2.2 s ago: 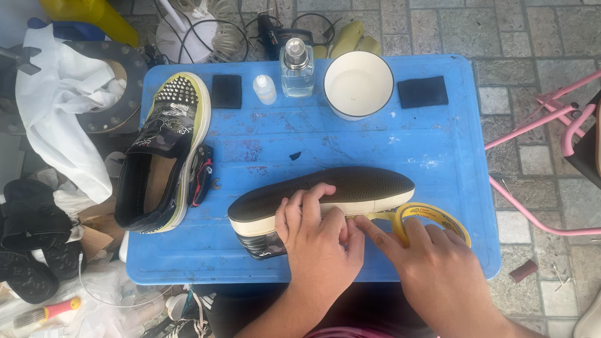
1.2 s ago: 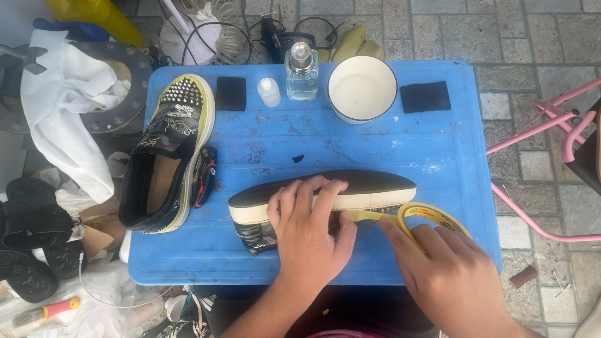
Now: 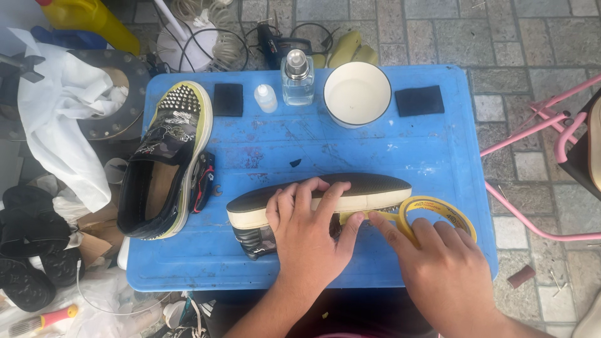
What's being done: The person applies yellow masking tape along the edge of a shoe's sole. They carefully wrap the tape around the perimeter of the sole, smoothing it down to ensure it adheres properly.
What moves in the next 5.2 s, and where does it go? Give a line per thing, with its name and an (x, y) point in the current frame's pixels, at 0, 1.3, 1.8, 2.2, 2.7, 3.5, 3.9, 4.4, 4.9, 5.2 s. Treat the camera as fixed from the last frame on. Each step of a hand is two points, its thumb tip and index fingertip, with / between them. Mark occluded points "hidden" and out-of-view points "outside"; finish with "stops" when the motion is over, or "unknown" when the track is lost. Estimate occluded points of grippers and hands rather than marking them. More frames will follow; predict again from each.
roll of yellow masking tape: (438, 225) (435, 228) (433, 226) (431, 222) (433, 219) (442, 212) (441, 213) (443, 213) (438, 211) (443, 212)
left hand: (359, 215)/(345, 187) (346, 214)/(342, 183) (362, 212)/(349, 173) (362, 209)/(358, 171) (367, 203)/(361, 172) (367, 204)/(364, 175) (367, 204)/(363, 177) (367, 206)/(364, 179) (373, 204)/(364, 178) (375, 207)/(367, 181)
right hand: (414, 244)/(370, 207) (403, 240)/(371, 205) (406, 240)/(371, 204) (398, 238)/(374, 207) (407, 256)/(386, 218) (405, 240)/(384, 201) (403, 240)/(383, 201) (405, 236)/(386, 201) (406, 236)/(389, 208) (423, 256)/(403, 221)

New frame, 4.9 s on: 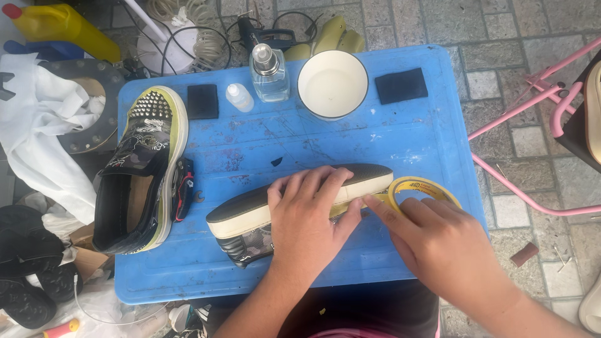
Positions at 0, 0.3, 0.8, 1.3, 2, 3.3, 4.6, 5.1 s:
black studded slip-on shoe with cream sole edge: (297, 211) (301, 208) (300, 208) (299, 209) (299, 208) (307, 205) stops
roll of yellow masking tape: (424, 203) (430, 204) (439, 209) (433, 210) (440, 204) (424, 199) (418, 198) (419, 199)
left hand: (357, 200)/(345, 175) (359, 204)/(348, 177) (358, 205)/(347, 178) (357, 205)/(346, 178) (356, 206)/(345, 178) (367, 195)/(372, 167) stops
right hand: (394, 230)/(374, 203) (413, 250)/(388, 216) (404, 242)/(374, 201) (404, 238)/(375, 198) (400, 236)/(374, 199) (404, 225)/(397, 191) (403, 225)/(386, 192) (401, 221)/(387, 193)

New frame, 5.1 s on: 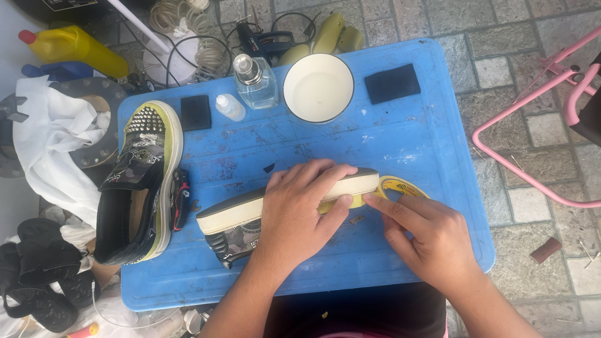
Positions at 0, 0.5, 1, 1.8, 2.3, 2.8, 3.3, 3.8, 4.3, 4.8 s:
black studded slip-on shoe with cream sole edge: (286, 211) (288, 211) (289, 209) (286, 210) (288, 217) (337, 309) (339, 325) (334, 334) stops
roll of yellow masking tape: (404, 199) (405, 198) (406, 201) (398, 202) (399, 207) (422, 287) (411, 309) (420, 313) (426, 319) (430, 316)
left hand: (346, 199)/(350, 170) (348, 202)/(351, 169) (361, 219)/(353, 171) (355, 215)/(350, 171) (352, 216)/(350, 176) (356, 323)/(342, 266) outside/(350, 272) outside/(379, 287) outside/(379, 286) outside/(385, 286)
right hand: (387, 222)/(370, 195) (387, 221)/(380, 199) (383, 221)/(382, 199) (381, 220)/(376, 197) (383, 223)/(378, 200) outside/(382, 297) outside/(366, 318) outside outside outside/(407, 333)

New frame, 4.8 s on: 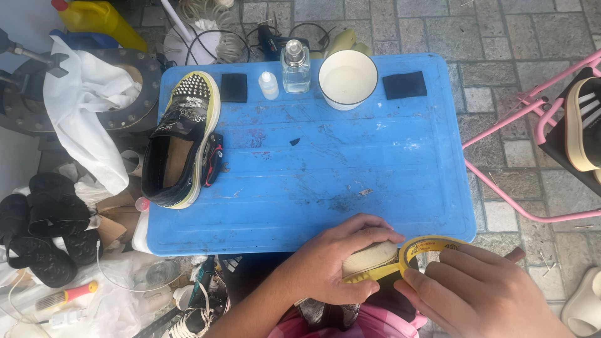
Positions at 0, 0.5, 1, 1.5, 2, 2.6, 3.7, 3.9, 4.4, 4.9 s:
roll of yellow masking tape: (437, 262) (438, 269) (437, 264) (435, 264) (434, 266) (427, 265) (416, 278) (417, 279) (414, 280) (422, 281)
left hand: (371, 291)/(400, 238) (377, 299)/(398, 238) (367, 289)/(400, 240) (363, 277)/(401, 238) (358, 272)/(401, 234) (370, 275)/(390, 232) (348, 276)/(373, 238) (349, 274)/(377, 239) (348, 276)/(375, 238) (349, 280)/(377, 241)
right hand: (407, 294)/(416, 277) (409, 303)/(418, 286) (408, 291)/(420, 273) (407, 289)/(421, 273) (411, 290)/(425, 271) (403, 296)/(412, 274) (410, 315)/(387, 280) (410, 311)/(379, 272) (407, 311)/(376, 275) (416, 315)/(382, 278)

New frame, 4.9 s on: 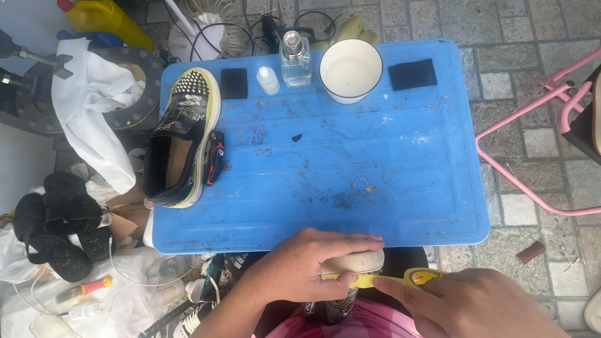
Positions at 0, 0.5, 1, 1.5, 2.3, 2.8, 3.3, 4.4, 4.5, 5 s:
black studded slip-on shoe with cream sole edge: (346, 278) (344, 278) (341, 277) (342, 273) (308, 273) stops
roll of yellow masking tape: (428, 282) (420, 278) (423, 281) (411, 265) (360, 271) (358, 269) (360, 270) (361, 275) (361, 276) (359, 283)
left hand: (351, 281)/(380, 243) (347, 287)/(377, 242) (345, 285)/(374, 241) (347, 271)/(368, 245) (309, 262)/(325, 237) (307, 260)/(322, 236) (297, 263)/(323, 238) (305, 260)/(318, 235) (306, 258)/(320, 235) (314, 261)/(319, 235)
right hand: (422, 316)/(387, 278) (415, 302)/(382, 285) (411, 297)/(370, 275) (401, 298)/(368, 273) (350, 288)/(337, 261) (346, 288)/(332, 260) (351, 288)/(339, 265) (347, 287)/(336, 261) (346, 287)/(334, 260) (357, 299)/(343, 260)

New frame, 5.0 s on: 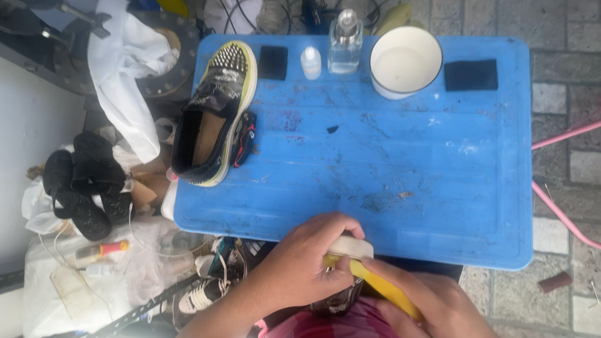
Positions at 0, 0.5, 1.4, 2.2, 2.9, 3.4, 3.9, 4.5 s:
black studded slip-on shoe with cream sole edge: (342, 273) (336, 272) (334, 271) (316, 269) (314, 267) (315, 268) (318, 269) (312, 266)
roll of yellow masking tape: (392, 291) (391, 276) (385, 274) (370, 275) (373, 274) (371, 272) (365, 269) (362, 273)
left hand: (348, 262)/(356, 236) (335, 260)/(342, 234) (335, 258)/(341, 231) (310, 259)/(309, 233) (312, 258)/(309, 230) (311, 256)/(309, 229) (322, 255)/(320, 231) (310, 252)/(310, 231)
right hand: (386, 307)/(377, 264) (375, 293)/(358, 265) (370, 290)/(353, 259) (350, 293)/(337, 263) (354, 292)/(334, 256) (357, 288)/(332, 254) (353, 286)/(329, 252) (350, 290)/(335, 257)

